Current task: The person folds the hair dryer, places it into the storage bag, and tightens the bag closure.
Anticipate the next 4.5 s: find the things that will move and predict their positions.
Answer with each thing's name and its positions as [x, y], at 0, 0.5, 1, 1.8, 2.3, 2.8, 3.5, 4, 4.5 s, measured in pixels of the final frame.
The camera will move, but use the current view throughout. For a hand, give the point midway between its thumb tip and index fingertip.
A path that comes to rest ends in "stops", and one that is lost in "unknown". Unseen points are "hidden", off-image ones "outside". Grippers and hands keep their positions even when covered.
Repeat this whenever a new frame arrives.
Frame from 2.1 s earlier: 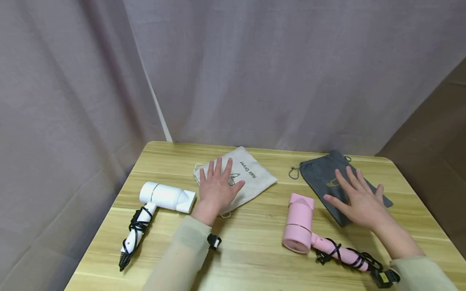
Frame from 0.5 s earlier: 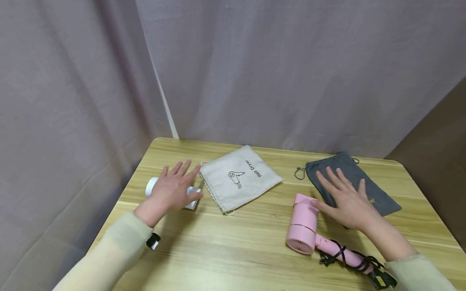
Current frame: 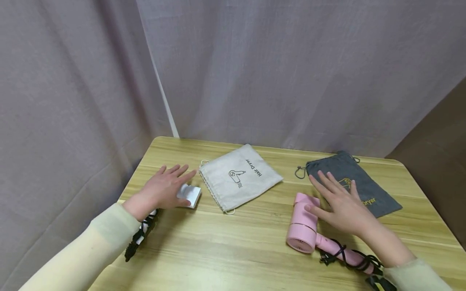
white hair dryer with black cord: [178, 196] [178, 196] [178, 193] [163, 195] [176, 198] [186, 207] stops
left hand: [201, 187] [195, 192] [195, 193] [198, 195] [200, 193] [200, 196] [198, 189] [190, 188] [187, 200]
right hand: [314, 190] [311, 195] [311, 202] [312, 205] [311, 205] [309, 203] [307, 203] [308, 203] [316, 204]

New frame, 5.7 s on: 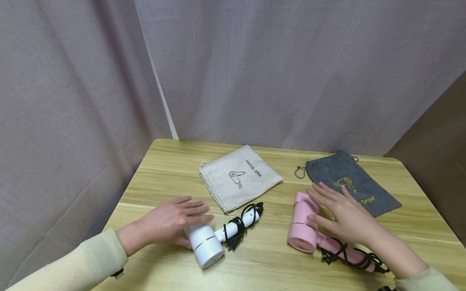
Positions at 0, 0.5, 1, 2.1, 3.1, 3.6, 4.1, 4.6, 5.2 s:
white hair dryer with black cord: [207, 238] [207, 242] [213, 243] [233, 229] [247, 215] [254, 214] [252, 214] stops
left hand: [210, 233] [213, 238] [219, 242] [234, 228] [250, 218] [256, 220] [255, 221] [255, 222] [251, 224]
right hand: [314, 203] [307, 210] [294, 216] [281, 206] [284, 183] [283, 176] [277, 175] [274, 177] [270, 176]

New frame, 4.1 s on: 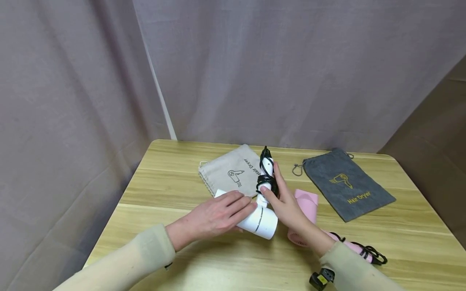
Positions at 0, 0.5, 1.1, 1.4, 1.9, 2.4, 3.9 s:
white hair dryer with black cord: [253, 210] [253, 210] [251, 211] [251, 211] [254, 213] [254, 216] [253, 220]
left hand: [256, 216] [256, 217] [253, 219] [254, 219] [259, 223] [261, 224] [258, 226]
right hand: [276, 172] [274, 173] [270, 173] [269, 175] [265, 175] [258, 177] [265, 186]

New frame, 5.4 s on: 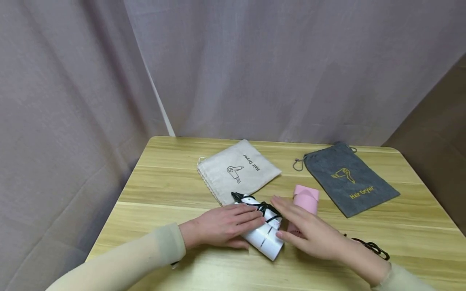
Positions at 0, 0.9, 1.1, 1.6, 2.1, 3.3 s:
left hand: [263, 232] [227, 182] [221, 182] [220, 185] [219, 185] [221, 163]
right hand: [280, 215] [271, 237] [269, 240] [266, 242] [264, 239] [272, 236]

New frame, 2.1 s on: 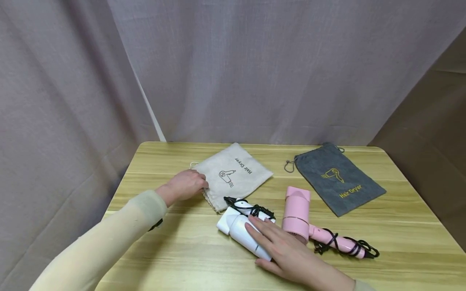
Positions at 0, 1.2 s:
left hand: [212, 189] [213, 167]
right hand: [258, 242] [267, 239]

